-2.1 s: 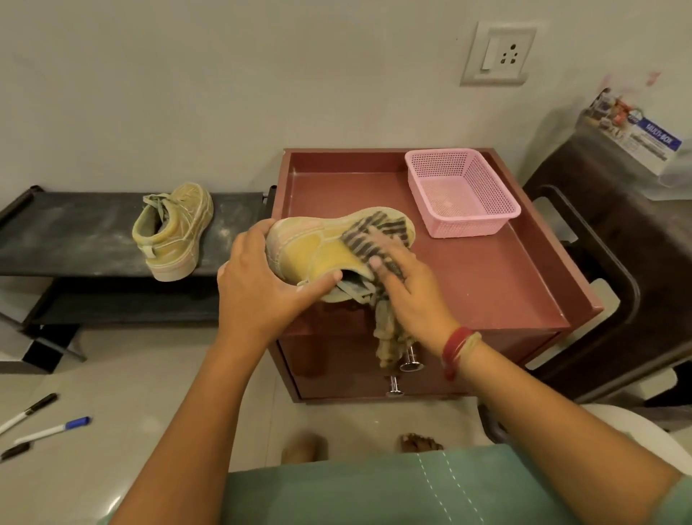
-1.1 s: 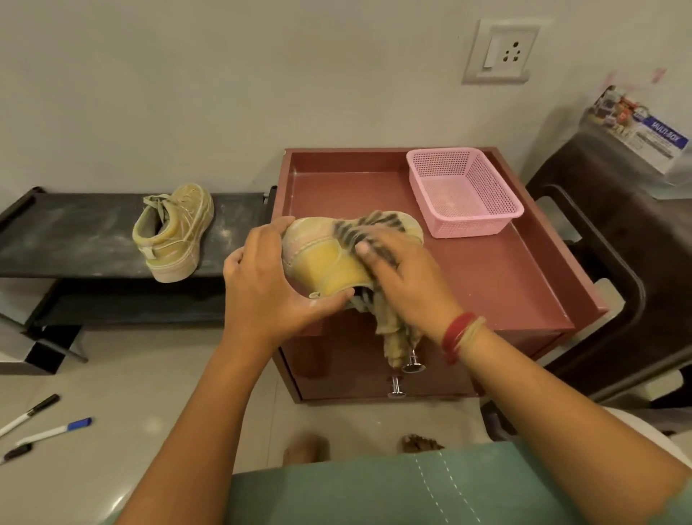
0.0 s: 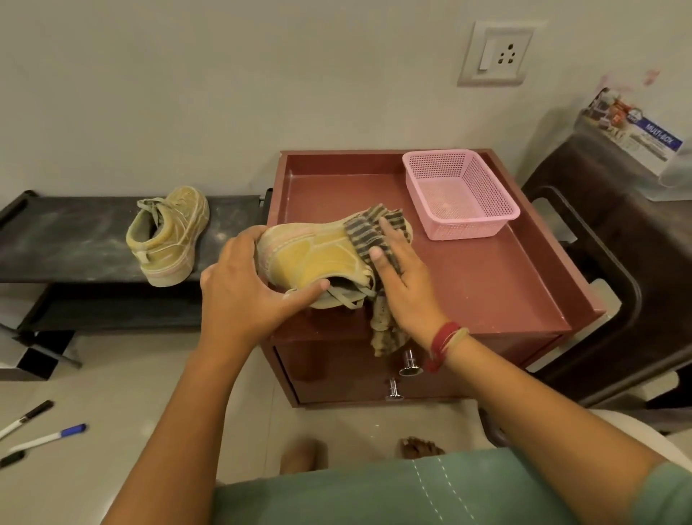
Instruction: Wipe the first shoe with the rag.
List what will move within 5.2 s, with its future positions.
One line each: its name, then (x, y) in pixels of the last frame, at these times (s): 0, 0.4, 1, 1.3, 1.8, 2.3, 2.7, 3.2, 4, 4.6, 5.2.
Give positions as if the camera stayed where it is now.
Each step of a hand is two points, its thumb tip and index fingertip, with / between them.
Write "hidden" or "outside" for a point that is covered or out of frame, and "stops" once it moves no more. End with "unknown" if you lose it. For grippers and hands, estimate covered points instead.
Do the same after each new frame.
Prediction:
yellow sneaker: (327, 257) (326, 255) (327, 254) (326, 255) (327, 253) (325, 250) (310, 253) (306, 256) (315, 256) (312, 255) (305, 256)
striped rag: (377, 254) (378, 257) (386, 269) (377, 273) (423, 284) (371, 288) (351, 250) (353, 264) (356, 275) (351, 275) (344, 263)
left hand: (325, 278)/(270, 227) (323, 278)/(269, 229) (324, 272)/(269, 227) (322, 279)/(268, 229) (322, 282)/(263, 224) (325, 271)/(265, 221) (324, 277)/(269, 222) (324, 279)/(273, 227) (331, 282)/(275, 228) (328, 279)/(273, 227) (338, 287)/(277, 218)
right hand: (370, 246)/(372, 217) (368, 262)/(360, 235) (374, 245)/(373, 221) (365, 248)/(364, 221) (419, 227)/(411, 232) (357, 267)/(395, 225) (347, 268)/(336, 247) (325, 274)/(319, 240) (341, 287)/(339, 240) (336, 301)/(330, 249) (332, 270)/(325, 238)

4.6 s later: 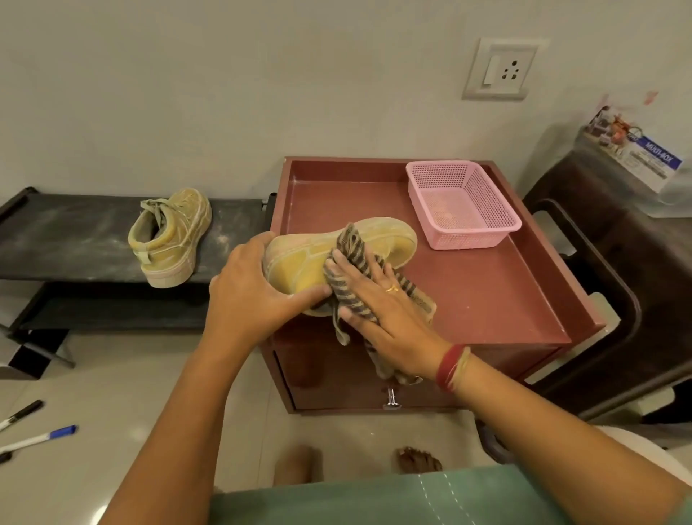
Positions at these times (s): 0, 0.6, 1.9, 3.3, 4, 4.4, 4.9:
yellow sneaker: (316, 260) (309, 261) (333, 264) (332, 271) (329, 277) stops
striped rag: (355, 281) (348, 269) (402, 308) (403, 296) (393, 296) (384, 297) (402, 313)
left hand: (332, 285)/(278, 231) (341, 293)/(282, 222) (330, 295)/(274, 226) (288, 252)/(277, 270) (272, 228)/(275, 248) (291, 329)/(285, 222) (292, 313)/(285, 221)
right hand: (339, 306)/(335, 255) (336, 276)/(330, 243) (392, 253)/(388, 238) (409, 232)/(414, 224) (368, 283)/(373, 247) (360, 298)/(364, 254) (412, 302)/(398, 260)

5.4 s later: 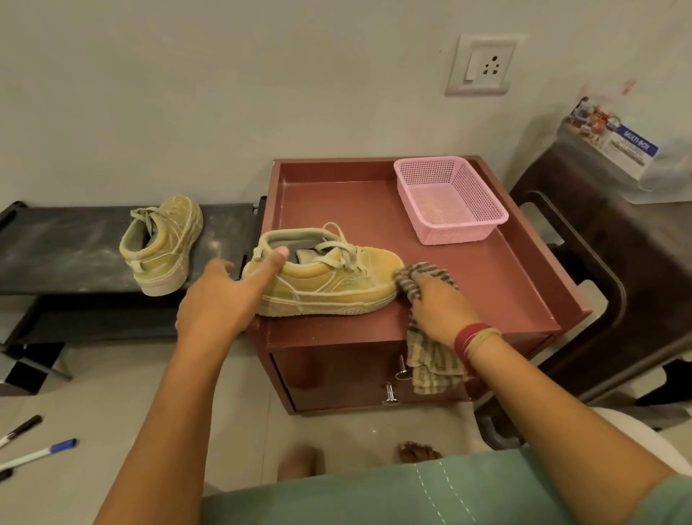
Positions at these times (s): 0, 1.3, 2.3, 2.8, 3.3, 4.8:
yellow sneaker: (324, 279) (392, 238) (334, 243) (323, 265) (333, 256) (328, 268)
striped rag: (425, 325) (449, 223) (374, 228) (344, 229) (380, 253) (375, 273)
left hand: (283, 246)/(237, 261) (421, 290)/(367, 180) (363, 274)/(298, 181) (358, 286)/(299, 198) (375, 294)/(298, 203) (334, 311)/(298, 228)
right hand: (417, 293)/(411, 277) (433, 197)/(401, 174) (343, 222)/(327, 177) (325, 251)/(303, 203) (350, 219)/(331, 208) (348, 242)/(351, 216)

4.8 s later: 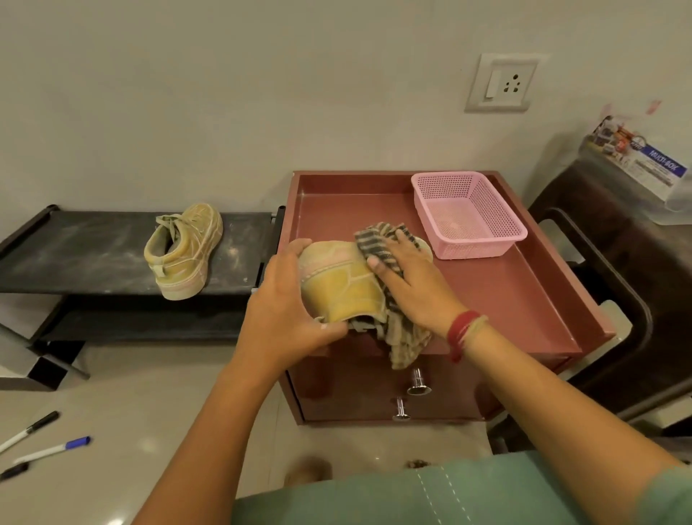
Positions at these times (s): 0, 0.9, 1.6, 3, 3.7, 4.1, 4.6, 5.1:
striped rag: (393, 287) (413, 297) (383, 288) (420, 308) (422, 308) (417, 301) stops
left hand: (351, 323)/(318, 240) (337, 329)/(321, 246) (332, 338)/(323, 253) (328, 333)/(311, 247) (336, 329)/(319, 255) (338, 327)/(320, 254) (334, 328)/(319, 255) (337, 324)/(315, 244)
right hand: (366, 255)/(369, 229) (392, 259)/(396, 230) (355, 289)/(350, 253) (395, 256)/(395, 235) (400, 258)/(405, 234) (389, 275)/(390, 243) (392, 252)/(392, 234) (408, 253)/(409, 237)

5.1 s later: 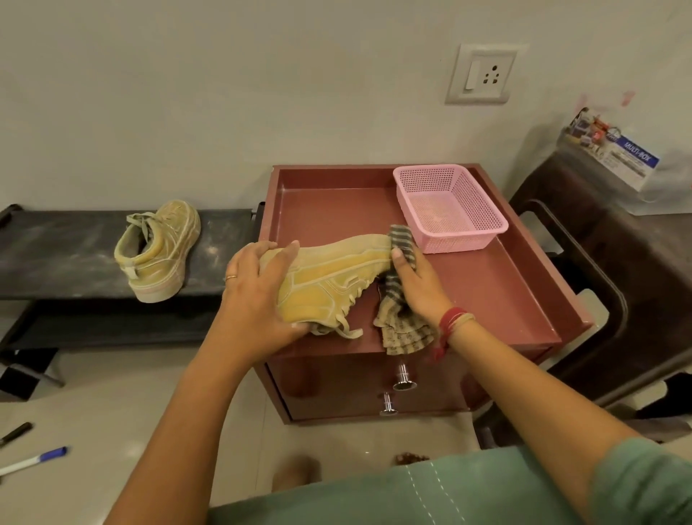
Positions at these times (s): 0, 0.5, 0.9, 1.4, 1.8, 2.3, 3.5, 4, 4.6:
yellow sneaker: (327, 278) (305, 281) (277, 305) (319, 273) (367, 248) (320, 273) (303, 274) (336, 270) (329, 245)
striped rag: (400, 292) (342, 252) (308, 273) (406, 283) (299, 266) (399, 288) (342, 269) (432, 277) (396, 300)
left hand: (318, 323)/(294, 241) (305, 322)/(234, 212) (309, 318)/(240, 204) (323, 310)/(237, 196) (313, 304)/(230, 200) (312, 313)/(245, 205) (326, 311)/(269, 220) (312, 303)/(294, 212) (296, 279)/(289, 242)
right hand: (390, 248)/(391, 232) (321, 241)/(323, 209) (274, 296)/(263, 252) (409, 232)/(400, 254) (266, 294)/(260, 259) (382, 238)/(389, 232) (322, 279)/(320, 230) (437, 228)/(427, 245) (380, 250)/(370, 231)

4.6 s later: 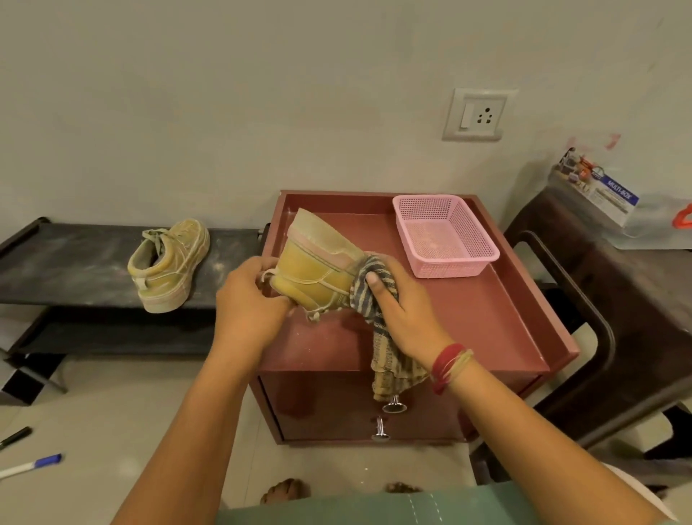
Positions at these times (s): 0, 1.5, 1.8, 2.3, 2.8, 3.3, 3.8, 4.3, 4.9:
yellow sneaker: (322, 265) (314, 259) (311, 253) (324, 256) (309, 259) (285, 271) (271, 273) (301, 281) (298, 278)
striped rag: (382, 319) (349, 258) (356, 269) (380, 269) (362, 276) (336, 298) (304, 298) (349, 302) (346, 302)
left hand: (290, 295)/(286, 260) (352, 292)/(310, 205) (345, 291)/(301, 203) (347, 290)/(300, 205) (332, 298)/(284, 214) (303, 311)/(261, 230) (302, 334)/(261, 225) (322, 324)/(284, 244) (317, 318)/(281, 248)
right hand: (368, 272)/(361, 254) (352, 276)/(336, 249) (349, 274)/(333, 240) (373, 242)/(352, 222) (352, 253)/(328, 233) (326, 284)/(309, 258) (296, 309)/(281, 269) (327, 293)/(326, 254) (328, 289)/(328, 252)

